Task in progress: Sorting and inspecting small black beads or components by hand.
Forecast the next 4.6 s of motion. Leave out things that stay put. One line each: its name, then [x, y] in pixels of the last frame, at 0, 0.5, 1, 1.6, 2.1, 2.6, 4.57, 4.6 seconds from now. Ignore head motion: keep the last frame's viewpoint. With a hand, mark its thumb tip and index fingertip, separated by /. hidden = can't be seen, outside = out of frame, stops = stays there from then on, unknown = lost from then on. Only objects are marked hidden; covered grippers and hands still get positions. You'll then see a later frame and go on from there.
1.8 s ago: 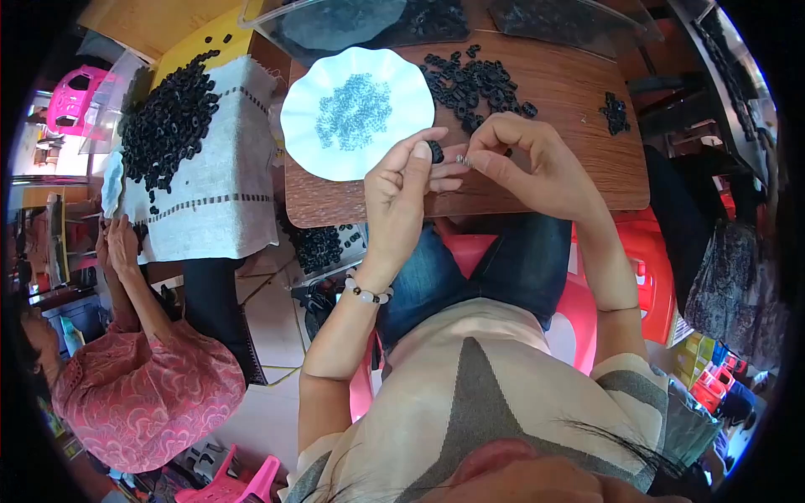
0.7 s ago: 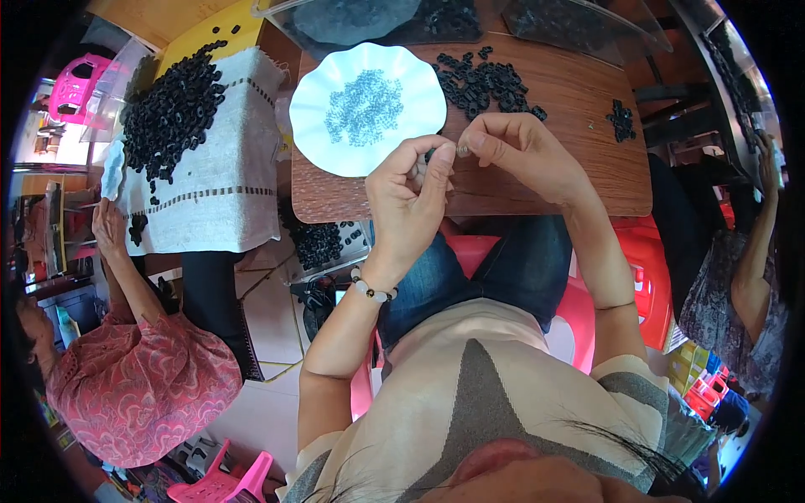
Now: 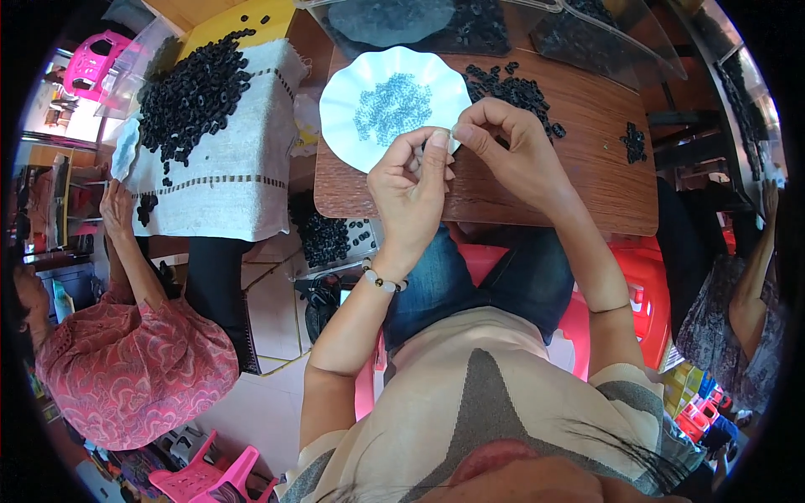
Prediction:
small black plastic plunger: [423, 147] [436, 147] [449, 147] [472, 159] [488, 171] [500, 186] stops
tiny metal spring: [452, 133] [461, 132] [471, 131] [483, 161] hidden hidden hidden hidden
left hand: [442, 137]/[445, 134] [406, 123]/[424, 125] [431, 131]/[457, 131] [459, 146]/[479, 151] [478, 158]/[486, 161] [492, 176]/[502, 181] [497, 192]/[504, 177] [496, 189]/[503, 174]
right hand: [454, 132]/[459, 140] [448, 117]/[443, 103] [481, 136]/[481, 131] [495, 173]/[495, 160] [505, 184]/[512, 177] [509, 199]/[514, 180] [547, 127]/[534, 123] [546, 134]/[532, 130]

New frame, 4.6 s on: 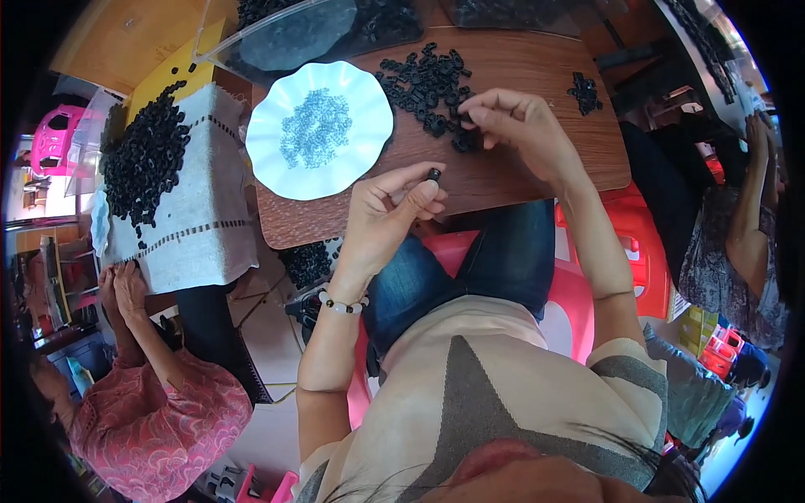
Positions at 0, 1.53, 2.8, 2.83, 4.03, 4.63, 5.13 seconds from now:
black oval plastic cord lock housing: [467, 118] [439, 171] [446, 187] [446, 185] [454, 191] [443, 180] [442, 184]
left hand: [432, 185]/[439, 166] [436, 187]/[434, 160] [434, 194]/[447, 173] [435, 194]/[446, 173] [440, 205]/[451, 176] [446, 200]/[438, 169] [449, 203]/[436, 173]
right hand: [476, 112]/[462, 111] [458, 168]/[448, 159] [457, 188]/[457, 185] [457, 187]/[457, 184] [471, 176]/[430, 188] [474, 146]/[433, 180] [450, 178]/[446, 174]

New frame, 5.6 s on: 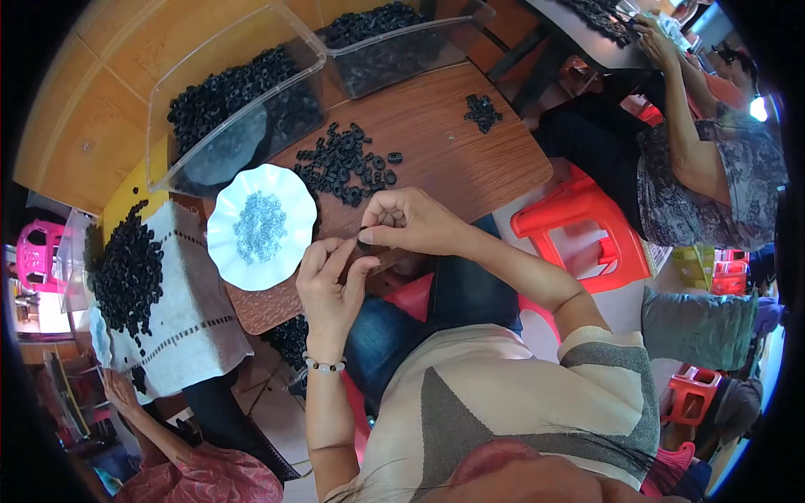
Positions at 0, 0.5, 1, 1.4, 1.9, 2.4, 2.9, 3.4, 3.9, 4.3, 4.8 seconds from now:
black oval plastic cord lock housing: [365, 243] [376, 227] [421, 230] [423, 232] [419, 235] [418, 190] hidden hidden hidden hidden hidden
small black plastic plunger: hidden hidden hidden hidden hidden hidden hidden hidden [384, 169] [366, 239] [357, 237]
left hand: [374, 260]/[353, 242] [379, 260]/[375, 258] [459, 297]/[447, 295] [425, 301]/[412, 303] [413, 304]/[402, 299] [417, 304]/[406, 298] [426, 293]/[424, 288] [425, 287]/[428, 283] [377, 246]/[368, 227] [375, 252]/[354, 217] [362, 244]/[353, 224]
right hand: [366, 238]/[369, 232] [378, 224]/[382, 220] [423, 225]/[426, 223] [426, 228]/[428, 225] [421, 232]/[424, 228] [424, 184]/[426, 179] outside/[404, 1] [397, 141]/[397, 127] [392, 176]/[386, 163] [377, 238]/[364, 224] [346, 195]/[345, 195]

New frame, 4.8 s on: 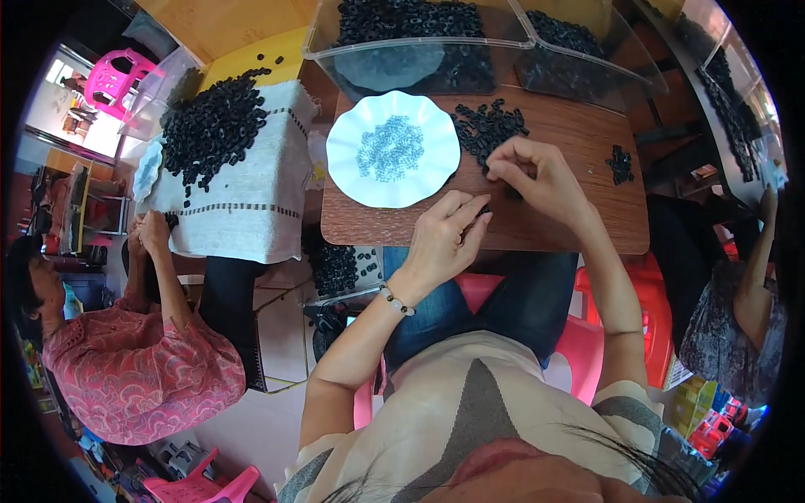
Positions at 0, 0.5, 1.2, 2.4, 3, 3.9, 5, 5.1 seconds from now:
small black plastic plunger: [484, 210] [488, 219] [489, 220] [491, 221] [490, 220] hidden [419, 189] [425, 190]
tiny metal spring: hidden hidden hidden hidden hidden [429, 153] [440, 171] [445, 173]
left hand: [485, 218]/[488, 197] [488, 229]/[489, 211] [488, 230]/[488, 212] [489, 231]/[488, 213] [489, 229]/[488, 214] [412, 169]/[419, 162] [435, 177]/[441, 179] [440, 180]/[446, 182]
right hand: [495, 169]/[492, 168] [430, 166]/[431, 162] [421, 153]/[423, 150] [429, 151]/[427, 148] [419, 150]/[420, 147] [435, 141]/[432, 148] [447, 166]/[444, 167] [455, 172]/[452, 169]

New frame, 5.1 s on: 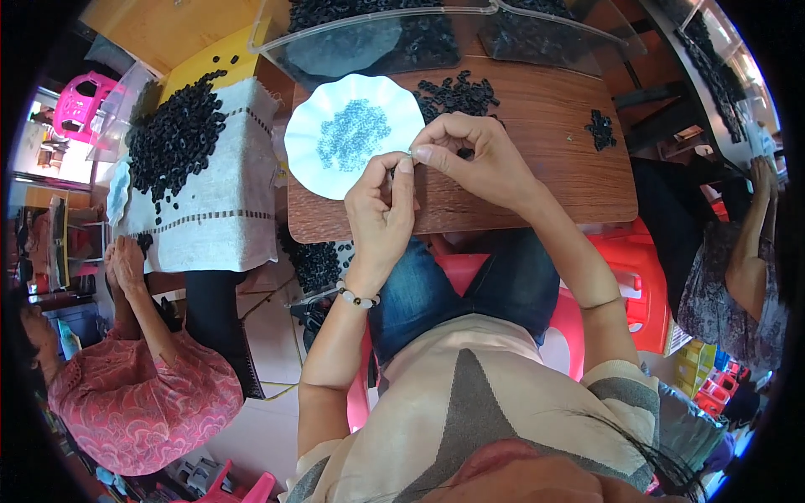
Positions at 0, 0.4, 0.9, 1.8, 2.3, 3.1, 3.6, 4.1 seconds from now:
small black plastic plunger: [391, 175] [439, 182] [446, 180] [447, 181] [456, 192] [468, 207] [468, 208] [457, 191]
tiny metal spring: [410, 155] [447, 163] [460, 172] hidden hidden hidden hidden hidden
left hand: [406, 163]/[413, 163] [439, 180]/[445, 165] [449, 189]/[449, 161] [430, 175]/[450, 178] [478, 226]/[483, 214] [472, 220]/[475, 204] [472, 218]/[474, 205] [462, 205]/[463, 184]
right hand: [420, 152]/[417, 149] [455, 158]/[451, 153] [470, 168]/[467, 160] [464, 188]/[459, 172] [487, 220]/[481, 210] [504, 140]/[500, 133] [500, 142]/[498, 136] [494, 138]/[489, 135]

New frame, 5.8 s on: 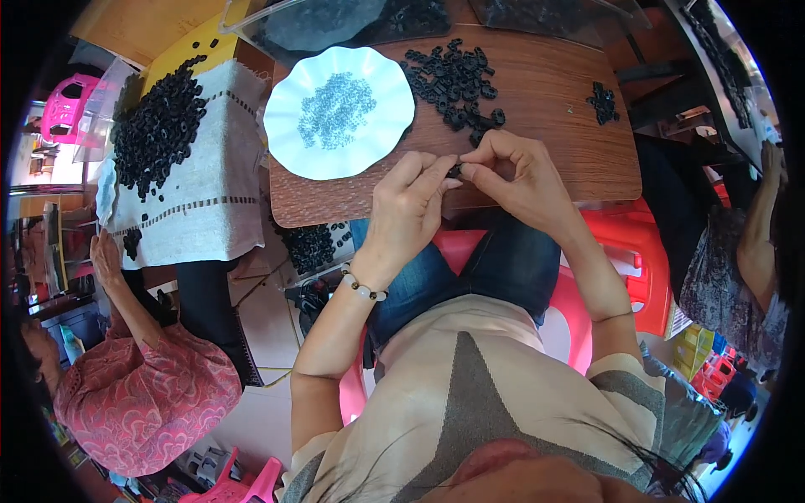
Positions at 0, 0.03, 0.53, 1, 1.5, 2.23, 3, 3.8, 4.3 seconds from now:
black oval plastic cord lock housing: [455, 170] [456, 170] [460, 178] [473, 184] [471, 185] [475, 192] [459, 174] hidden hidden
left hand: [445, 180]/[455, 156] [445, 181]/[455, 157] [446, 186]/[460, 162] [455, 194]/[469, 168] [457, 197]/[469, 172] [456, 203]/[476, 179] [461, 196]/[453, 165] [446, 180]/[445, 169] [449, 182]/[443, 182]
right hand: [468, 172]/[468, 168] [467, 173]/[468, 171] [470, 178]/[474, 178] [483, 180]/[456, 169] [490, 174]/[449, 177] [494, 185]/[453, 182] [485, 157]/[471, 162] outside [507, 115]/[499, 95]

